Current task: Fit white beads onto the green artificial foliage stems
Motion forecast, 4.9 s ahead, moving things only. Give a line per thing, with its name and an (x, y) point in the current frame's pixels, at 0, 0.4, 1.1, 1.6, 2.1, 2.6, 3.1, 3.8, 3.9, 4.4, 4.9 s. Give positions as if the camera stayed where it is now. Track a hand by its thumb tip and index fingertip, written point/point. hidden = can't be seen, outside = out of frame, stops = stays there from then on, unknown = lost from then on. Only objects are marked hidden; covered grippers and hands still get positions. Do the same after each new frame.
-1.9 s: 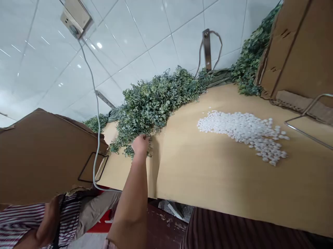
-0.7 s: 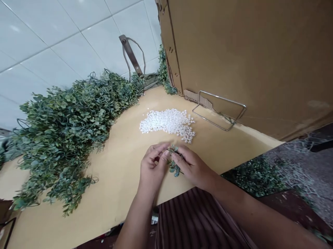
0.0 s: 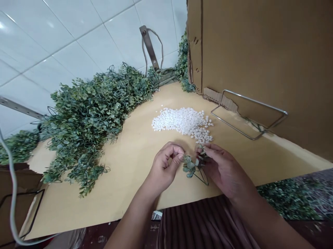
green artificial foliage sprig: (195, 164) (192, 174) (186, 174) (186, 176) (187, 177) (186, 178) (187, 178) (187, 177) (187, 177) (187, 174) (192, 172)
small white bead: hidden (159, 129) (177, 159) (176, 161) (176, 159) (178, 163) (178, 161) (179, 162) (179, 162) (183, 158) (195, 158)
left hand: (186, 154)/(184, 161) (157, 132)/(160, 131) (183, 162)/(180, 156) (182, 165)/(177, 160) (180, 161)/(179, 158) (183, 164)/(180, 159) (183, 164)/(178, 161) (184, 163)/(179, 161) (185, 164)/(179, 160) (182, 159)/(178, 156) (191, 168)/(189, 156)
right hand: (199, 148)/(200, 151) (195, 153)/(195, 163) (183, 165)/(184, 169) (182, 166)/(183, 170) (184, 166)/(182, 168) (184, 167)/(183, 170) (184, 167)/(183, 170) (186, 166)/(184, 169) (186, 166)/(185, 169) (186, 163)/(186, 165) (195, 164)/(192, 163)

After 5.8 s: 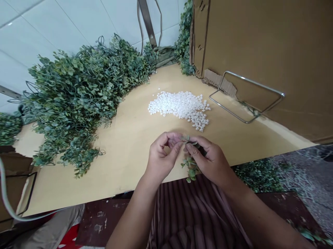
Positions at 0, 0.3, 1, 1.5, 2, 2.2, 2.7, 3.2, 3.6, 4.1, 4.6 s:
green artificial foliage sprig: (190, 159) (203, 160) (197, 160) (192, 163) (192, 165) (192, 165) (193, 167) (198, 161) (197, 162) (203, 157) (202, 153)
small white bead: hidden hidden (186, 136) (181, 144) (183, 145) (183, 145) (189, 140) (195, 135) (201, 168) (203, 163) (205, 158)
left hand: (181, 141)/(180, 137) (185, 123)/(189, 122) (194, 139)/(189, 133) (187, 146)/(182, 143) (189, 147)/(183, 143) (188, 147)/(183, 143) (192, 148)/(185, 144) (192, 164)/(189, 159) (192, 155)/(195, 156) (197, 149)/(201, 151) (190, 125)/(195, 125)
right hand: (188, 145)/(183, 145) (202, 144)/(198, 147) (192, 143)/(191, 150) (189, 146)/(190, 155) (191, 148)/(190, 155) (190, 149)/(189, 156) (189, 149)/(189, 157) (198, 140)/(195, 148) (200, 153)/(203, 154) (203, 152)/(199, 153) (212, 147)/(210, 157)

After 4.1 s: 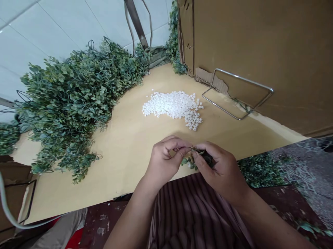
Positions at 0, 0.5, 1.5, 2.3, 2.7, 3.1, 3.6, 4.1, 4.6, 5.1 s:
green artificial foliage sprig: (195, 158) (194, 153) (188, 157) (187, 153) stops
small white bead: (195, 163) (198, 158) (184, 160) (184, 157) (183, 157) (183, 158) stops
left hand: (188, 149)/(192, 151) (184, 124)/(188, 125) (183, 142)/(181, 142) (183, 143)/(182, 139) (182, 144)/(180, 140) (182, 144)/(180, 140) (183, 145)/(182, 141) stops
right hand: (195, 153)/(191, 153) (204, 147)/(202, 157) (187, 148)/(184, 150) (187, 144)/(187, 152) (186, 145)/(183, 149) (187, 145)/(184, 150) stops

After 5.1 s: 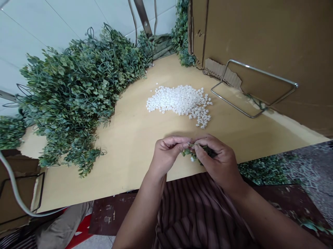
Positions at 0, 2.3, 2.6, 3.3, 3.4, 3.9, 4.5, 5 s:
green artificial foliage sprig: hidden (81, 138) (132, 133) (187, 143) (187, 144) (188, 149) (192, 151) (192, 151)
left hand: (195, 144)/(190, 142) (73, 133)/(79, 132) (126, 138)/(134, 136) (171, 155)/(181, 155) (170, 142)/(174, 139) (191, 139)/(186, 135) (199, 145)/(187, 142) (196, 141)/(188, 135)

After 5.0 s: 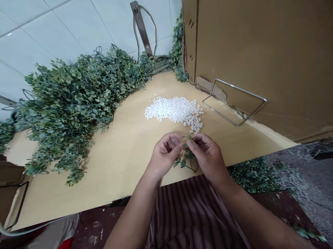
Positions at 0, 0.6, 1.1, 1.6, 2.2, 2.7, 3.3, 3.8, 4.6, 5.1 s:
green artificial foliage sprig: (186, 153) (187, 154) (187, 144) (187, 151) (183, 155) (179, 156) (179, 157) stops
small white bead: hidden hidden hidden hidden (177, 141) (173, 145) (173, 147) (173, 147) (175, 149) hidden
left hand: (189, 144)/(183, 139) (185, 139)/(179, 144) (170, 134)/(165, 140) (183, 127)/(187, 126) (180, 139)/(178, 137) (177, 147)/(175, 142) (179, 150)/(177, 145) (177, 148)/(177, 146) (180, 151)/(179, 147) (180, 150)/(178, 148)
right hand: (186, 140)/(189, 143) (187, 141)/(186, 143) (210, 136)/(207, 140) (191, 146)/(190, 147) (182, 146)/(183, 150) (178, 148)/(178, 151) (180, 150)/(180, 154) (181, 151)/(181, 154) stops

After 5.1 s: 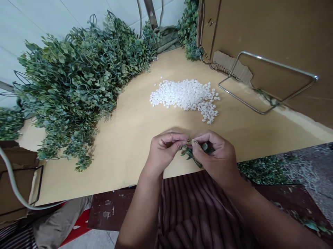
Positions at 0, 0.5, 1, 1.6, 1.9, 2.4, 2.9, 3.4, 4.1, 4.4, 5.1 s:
green artificial foliage sprig: (192, 151) (190, 149) (190, 149) (193, 149) (191, 148) (187, 146) (200, 153) (214, 149) (201, 154) (196, 155) (192, 156)
small white bead: hidden hidden hidden hidden (187, 142) (186, 154) (193, 150) (201, 147) (186, 154) (181, 156) (177, 162)
left hand: (192, 141)/(190, 140) (187, 141)/(192, 141) (185, 140)/(192, 139) (192, 142)/(192, 138) (186, 138)/(183, 134) (183, 134)/(184, 136) (200, 136)/(204, 140) (201, 122)/(205, 122) (199, 136)/(195, 132) (196, 137)/(194, 135) (197, 138)/(194, 134)
right hand: (194, 143)/(194, 147) (195, 145)/(194, 149) (194, 145)/(193, 148) (194, 142)/(193, 145) (193, 144)/(192, 145) (193, 155)/(193, 159) (200, 145)/(194, 142) (220, 137)/(220, 148) (204, 139)/(216, 154) (199, 142)/(204, 155) (198, 142)/(198, 153)

